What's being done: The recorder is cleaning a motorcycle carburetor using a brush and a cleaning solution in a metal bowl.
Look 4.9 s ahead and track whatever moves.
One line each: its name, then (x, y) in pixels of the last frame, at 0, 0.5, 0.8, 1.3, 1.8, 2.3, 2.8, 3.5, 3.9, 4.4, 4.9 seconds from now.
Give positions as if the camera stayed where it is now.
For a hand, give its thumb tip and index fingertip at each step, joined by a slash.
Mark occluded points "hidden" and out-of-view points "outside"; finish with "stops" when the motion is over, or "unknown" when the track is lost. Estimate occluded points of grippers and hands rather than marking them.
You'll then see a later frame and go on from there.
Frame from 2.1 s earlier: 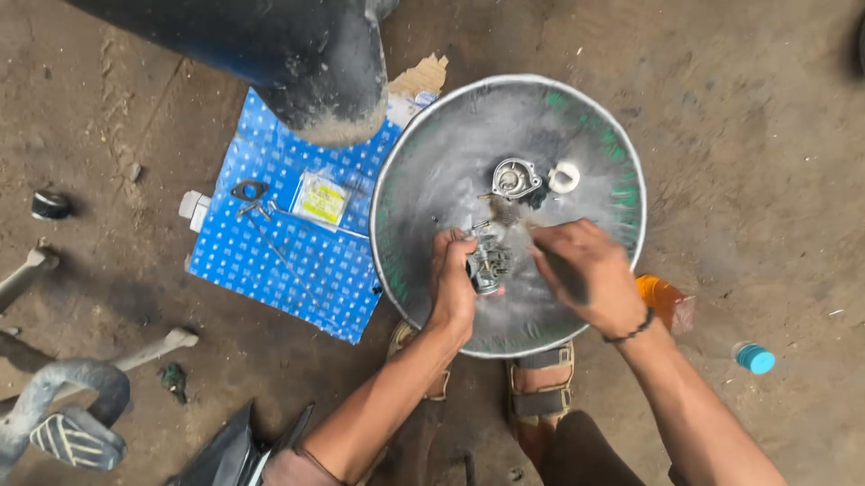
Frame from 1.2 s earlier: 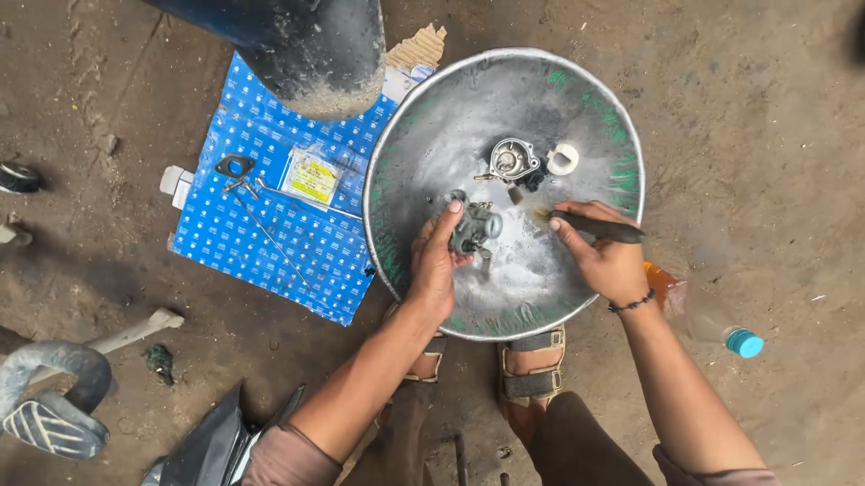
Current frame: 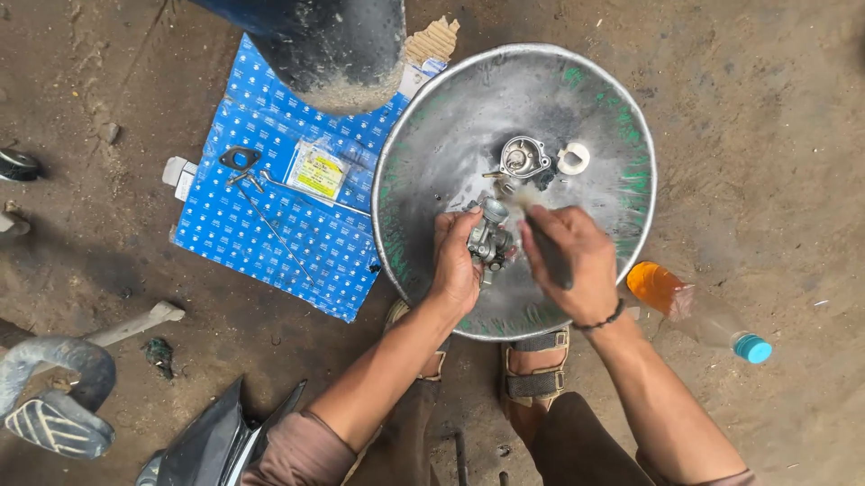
grey metal carburetor body: (489, 240) (492, 234) (483, 231) (480, 238) (494, 239) (492, 236) (459, 240) (478, 237) stops
black-handled cleaning brush: (542, 240) (527, 275) (512, 298) (534, 293) (541, 291) (539, 274) (544, 248) (532, 276) (550, 250) (558, 275) (574, 292)
left hand: (476, 212)/(471, 216) (472, 210)/(480, 211) (457, 212)/(472, 216) (454, 202)/(478, 206) (479, 214)/(487, 219) (477, 214)/(485, 215) (440, 211)/(450, 211) (461, 209)/(482, 214) (456, 207)/(482, 211) (464, 213)/(479, 217) (464, 217)/(485, 222)
right hand: (516, 240)/(524, 217) (492, 260)/(502, 238) (483, 285)/(486, 258) (508, 277)/(509, 256) (504, 289)/(505, 263) (503, 279)/(509, 256) (526, 244)/(528, 224) (508, 275)/(510, 253) (526, 248)/(531, 229) (524, 264)/(530, 243) (528, 273)/(534, 249)

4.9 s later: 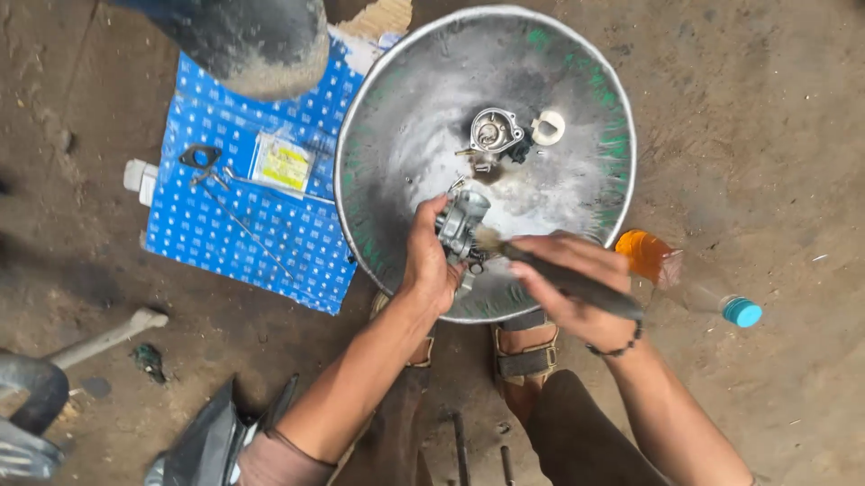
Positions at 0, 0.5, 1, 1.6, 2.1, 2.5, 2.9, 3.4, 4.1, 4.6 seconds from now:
grey metal carburetor body: (462, 225) (432, 222) (443, 221) (462, 225) (464, 224) (464, 225) (413, 228) (448, 234) (466, 231) (449, 220)
black-handled cleaning brush: (557, 274) (532, 200) (540, 208) (518, 261) (510, 240) (507, 244) (546, 217) (534, 209) (527, 257) (558, 261)
left hand: (444, 201)/(467, 206) (412, 197)/(427, 200) (423, 184)/(440, 191) (455, 200)/(458, 203) (463, 207)/(464, 213) (458, 211)/(444, 206) (438, 211)/(438, 200) (416, 193)/(453, 206) (447, 195)/(451, 204) (429, 207)/(439, 206)
right hand: (508, 257)/(513, 232) (522, 202)/(526, 179) (520, 220)/(523, 195) (479, 259)/(479, 234) (477, 249)/(474, 222) (476, 258)/(474, 235) (544, 226)/(549, 206) (531, 212)/(537, 199) (521, 250)/(529, 234) (541, 250)/(540, 237)

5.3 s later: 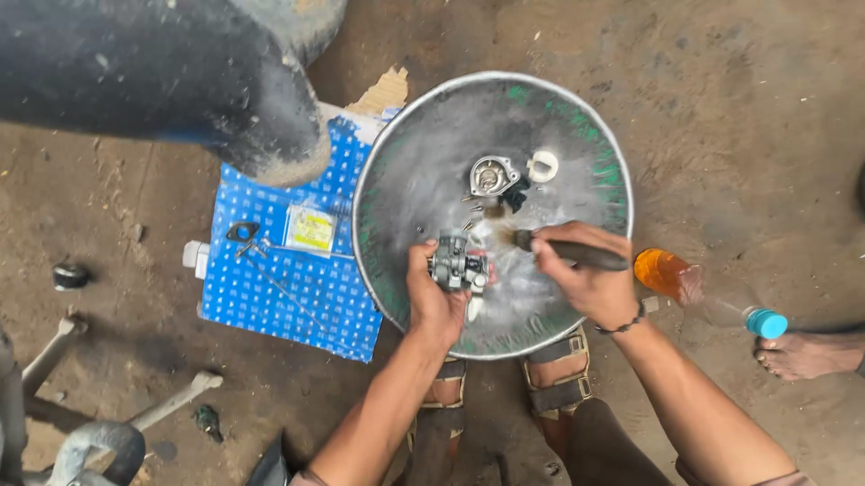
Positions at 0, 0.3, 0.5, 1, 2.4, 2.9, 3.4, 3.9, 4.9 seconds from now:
grey metal carburetor body: (457, 265) (463, 255) (462, 256) (426, 258) (459, 263) (474, 252) (469, 232) (491, 239) (497, 237)
black-handled cleaning brush: (557, 248) (546, 250) (558, 225) (507, 242) (525, 245) stops
blue-capped plastic bottle of orange liquid: (705, 290) (705, 290) (705, 290) (705, 290) (705, 290) (773, 251) (619, 247) (645, 209) (693, 283)
left hand: (429, 235)/(458, 232) (419, 220)/(473, 235) (412, 222)/(473, 240) (381, 226)/(433, 232) (448, 254)/(466, 241) (468, 236)/(467, 220) (465, 228)/(461, 215) (502, 253)/(478, 222) (475, 202)/(468, 192)
right hand: (535, 257)/(533, 247) (520, 257)/(523, 240) (538, 231)/(540, 218) (510, 257)/(493, 233) (799, 315)/(682, 310) (748, 272)/(756, 235) (560, 259)/(582, 210) (634, 207)/(633, 185) (726, 270)/(649, 275)

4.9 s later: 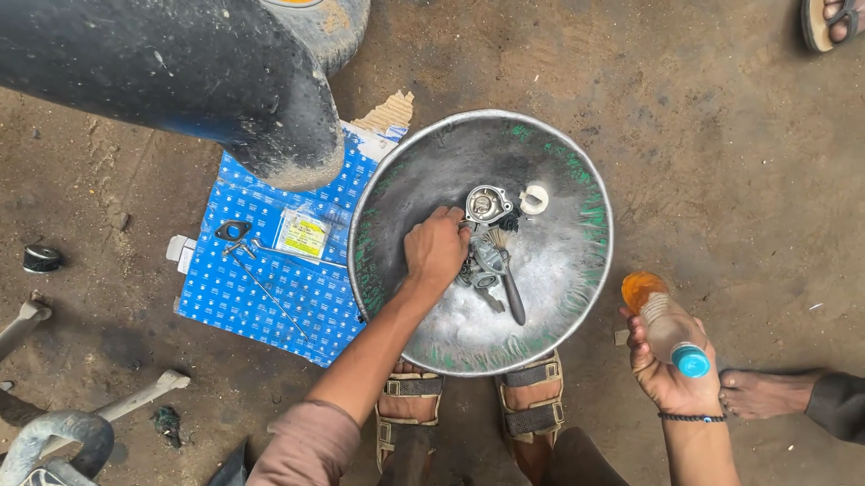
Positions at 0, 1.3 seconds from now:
left hand: (466, 229)/(460, 219) (465, 230)/(486, 215)
right hand: (694, 312)/(624, 311) (695, 320)/(642, 312)

